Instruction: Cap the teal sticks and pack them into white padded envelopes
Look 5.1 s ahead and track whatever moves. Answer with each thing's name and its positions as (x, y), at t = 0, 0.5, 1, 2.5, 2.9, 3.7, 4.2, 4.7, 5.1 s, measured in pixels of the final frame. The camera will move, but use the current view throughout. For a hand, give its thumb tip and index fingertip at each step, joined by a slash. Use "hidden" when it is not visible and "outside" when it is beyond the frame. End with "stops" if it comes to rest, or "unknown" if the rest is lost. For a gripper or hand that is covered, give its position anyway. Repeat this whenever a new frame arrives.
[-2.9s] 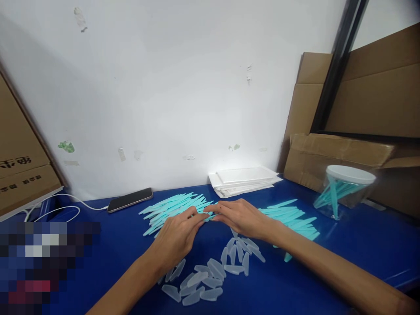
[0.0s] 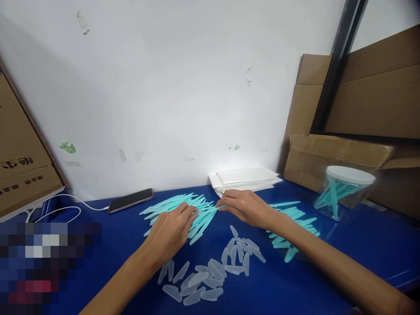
teal stick: hidden hidden hidden (279, 205) (281, 203) (249, 184) (212, 207) (214, 217) (209, 224)
clear plastic cap: (163, 273) (163, 273) (163, 273) (163, 273) (163, 273) (161, 256) (191, 209) (198, 217) (198, 223)
left hand: (195, 214)/(198, 213) (196, 216)/(201, 216) (195, 215)/(200, 215) (184, 212)/(183, 216) (180, 215)/(176, 224) (162, 262)/(159, 262) (196, 205)/(191, 206) (207, 216)/(202, 218) (210, 224)/(209, 229)
right hand: (223, 208)/(217, 207) (221, 209)/(217, 207) (222, 207)/(217, 206) (269, 202)/(264, 199) (280, 205)/(272, 201) (249, 185)/(246, 184) (221, 210)/(213, 205) (214, 222)/(208, 211) (210, 231)/(207, 220)

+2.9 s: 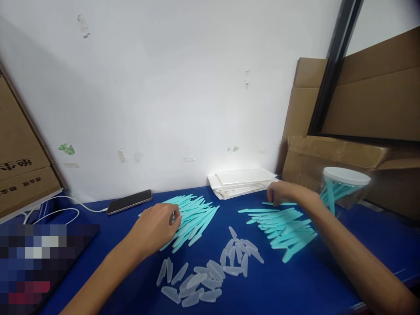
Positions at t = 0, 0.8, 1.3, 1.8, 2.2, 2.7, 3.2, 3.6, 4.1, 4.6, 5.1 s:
teal stick: (279, 204) (248, 185) (211, 209) (213, 218) (208, 225) hidden hidden hidden hidden hidden hidden
teal stick: (255, 211) (255, 211) (255, 211) (255, 211) (255, 211) (255, 211) (253, 211) (247, 207) (243, 188) (207, 191) (214, 208)
clear plastic cap: (162, 272) (160, 257) (190, 211) (197, 218) (197, 225) hidden hidden hidden hidden hidden hidden
clear plastic cap: (169, 270) (169, 270) (169, 270) (169, 270) (169, 270) (169, 270) (169, 270) (169, 269) (180, 238) (178, 205) (195, 214)
left hand: (179, 216)/(175, 226) (161, 264)/(158, 264) (195, 207)/(190, 207) (206, 218)/(201, 220) (208, 225)/(208, 231) (177, 207)/(179, 206) (173, 209)/(173, 210) (177, 258)/(166, 263) (186, 241)/(183, 251) (185, 204)/(188, 205) (195, 210)/(199, 212)
right hand: (278, 206)/(270, 202) (247, 186)/(245, 185) (220, 212)/(212, 207) (213, 223)/(207, 212) (208, 233)/(206, 221) (248, 201)/(249, 201) (247, 209)/(249, 210) (246, 208)/(246, 209) (239, 199)/(237, 198) (218, 210)/(210, 208) (218, 212)/(208, 207)

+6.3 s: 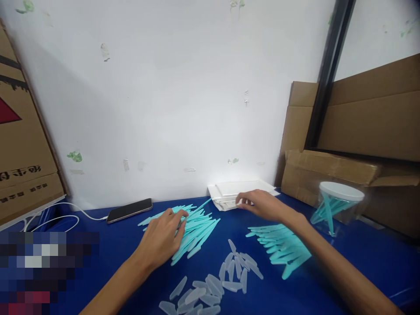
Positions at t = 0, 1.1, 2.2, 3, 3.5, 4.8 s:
teal stick: hidden (244, 209) (228, 228) (225, 235) (212, 222) (206, 218)
clear plastic cap: (232, 245) (232, 245) (225, 243) (199, 228) (196, 224) hidden
left hand: (184, 220)/(188, 216) (201, 241)/(201, 250) (196, 253)/(205, 254) (201, 231)/(204, 232) (198, 227)/(201, 227) (192, 224)/(196, 224)
right hand: (239, 207)/(237, 207) (240, 207)/(238, 208) (227, 247)/(229, 242) (219, 239)/(212, 221) (220, 225)/(225, 233) (221, 217)/(226, 221)

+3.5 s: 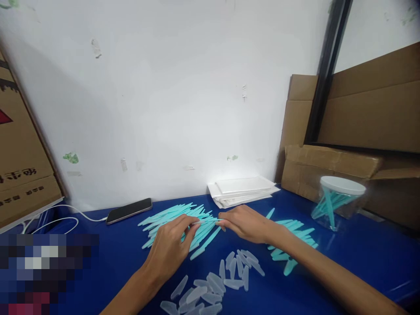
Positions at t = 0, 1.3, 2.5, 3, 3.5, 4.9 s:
teal stick: hidden hidden (261, 214) (242, 200) (225, 208) (216, 223)
clear plastic cap: (222, 270) (222, 270) (222, 270) (218, 278) (203, 235) (204, 226)
left hand: (198, 226)/(201, 226) (191, 223)/(196, 222) (205, 244)/(207, 248) (218, 277)/(221, 278) (202, 237)/(205, 241) (196, 231)/(207, 226)
right hand: (220, 223)/(226, 231) (221, 215)/(226, 218) (260, 216)/(263, 213) (245, 199)/(244, 201) (229, 208)/(233, 211) (218, 225)/(222, 228)

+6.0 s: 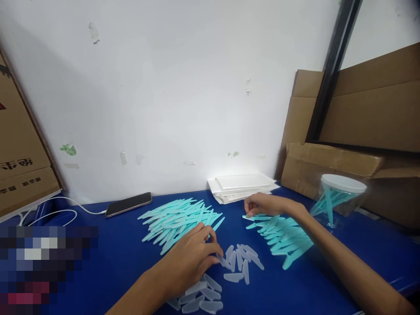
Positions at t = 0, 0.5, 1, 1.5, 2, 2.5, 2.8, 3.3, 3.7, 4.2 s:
teal stick: (259, 218) (247, 200) (226, 215) (223, 219) (210, 219) (201, 209) hidden hidden hidden hidden
teal stick: hidden hidden hidden hidden hidden (256, 218) (256, 218) (242, 212) (235, 206) (231, 209)
clear plastic cap: (224, 262) (220, 241) (200, 225) (208, 226) (201, 224) hidden hidden hidden hidden hidden
clear plastic cap: (229, 252) (229, 252) (229, 252) (229, 252) (229, 252) (229, 252) (229, 252) (229, 252) (218, 239) (213, 237)
left hand: (217, 260)/(224, 260) (213, 243)/(216, 246) (200, 226)/(204, 230) (206, 230)/(211, 229) (201, 225)/(208, 222) (188, 218)/(189, 220) (180, 218)/(178, 221) (218, 255)/(232, 239) (213, 249)/(230, 239) (209, 239)/(220, 237)
right hand: (246, 217)/(250, 216) (232, 204)/(230, 205) (223, 218)/(215, 217) (218, 228)/(207, 222) (221, 219)/(218, 218) (233, 198)/(231, 197) (249, 217)/(250, 212) (235, 211)/(236, 213) (230, 203)/(228, 206) (227, 208)/(222, 208)

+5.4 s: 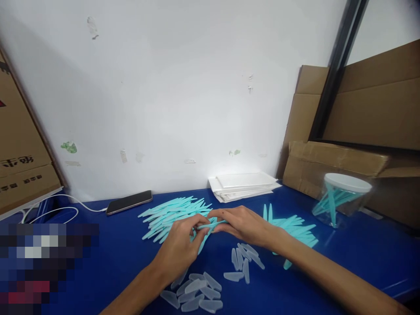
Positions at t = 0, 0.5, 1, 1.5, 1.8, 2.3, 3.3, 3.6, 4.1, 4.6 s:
teal stick: (265, 214) (265, 214) (254, 218) (238, 202) (233, 196) (225, 201) (221, 207) (218, 210) (215, 213) (213, 215)
clear plastic cap: (234, 258) (234, 258) (234, 258) (236, 257) (226, 255) (199, 221) (198, 215) (198, 217) (200, 217) (202, 220)
left hand: (209, 226)/(213, 227) (189, 216)/(191, 221) (215, 249)/(232, 246) (218, 262)/(238, 259) (216, 251)/(222, 255) (200, 224)/(205, 226) (197, 218)/(202, 219) (199, 219)/(203, 219) (200, 220)/(206, 218) (202, 222)/(206, 220)
right hand: (216, 232)/(206, 217) (263, 205)/(259, 201) (261, 220)/(259, 214) (246, 203)/(248, 204) (241, 196)/(238, 199) (235, 198)/(234, 201) (232, 201)/(228, 203) (229, 207)/(225, 209) (224, 210)/(219, 212) (224, 213)/(217, 208)

